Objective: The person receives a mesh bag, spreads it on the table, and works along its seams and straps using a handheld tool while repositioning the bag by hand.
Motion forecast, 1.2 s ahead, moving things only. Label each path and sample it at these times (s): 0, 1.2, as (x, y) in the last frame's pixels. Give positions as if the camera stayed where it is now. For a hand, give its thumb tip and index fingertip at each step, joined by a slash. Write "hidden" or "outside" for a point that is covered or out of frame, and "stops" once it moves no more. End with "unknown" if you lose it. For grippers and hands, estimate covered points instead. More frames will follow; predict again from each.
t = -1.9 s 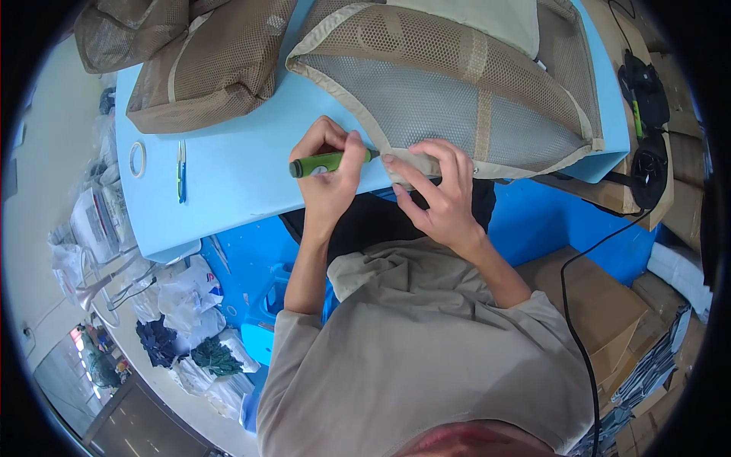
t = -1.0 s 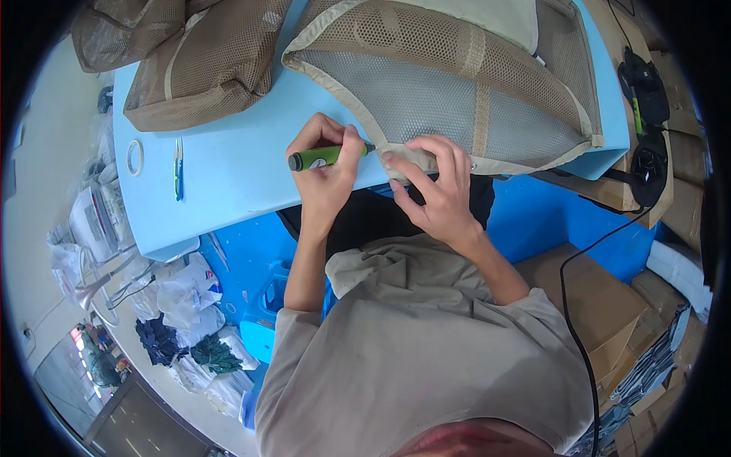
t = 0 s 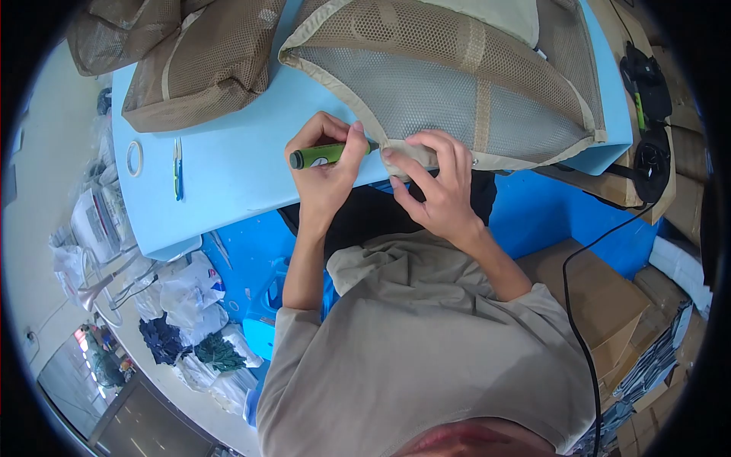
left hand: (358, 125)/(346, 144) (343, 112)/(335, 132)
right hand: (398, 180)/(387, 156) (552, 173)/(574, 161)

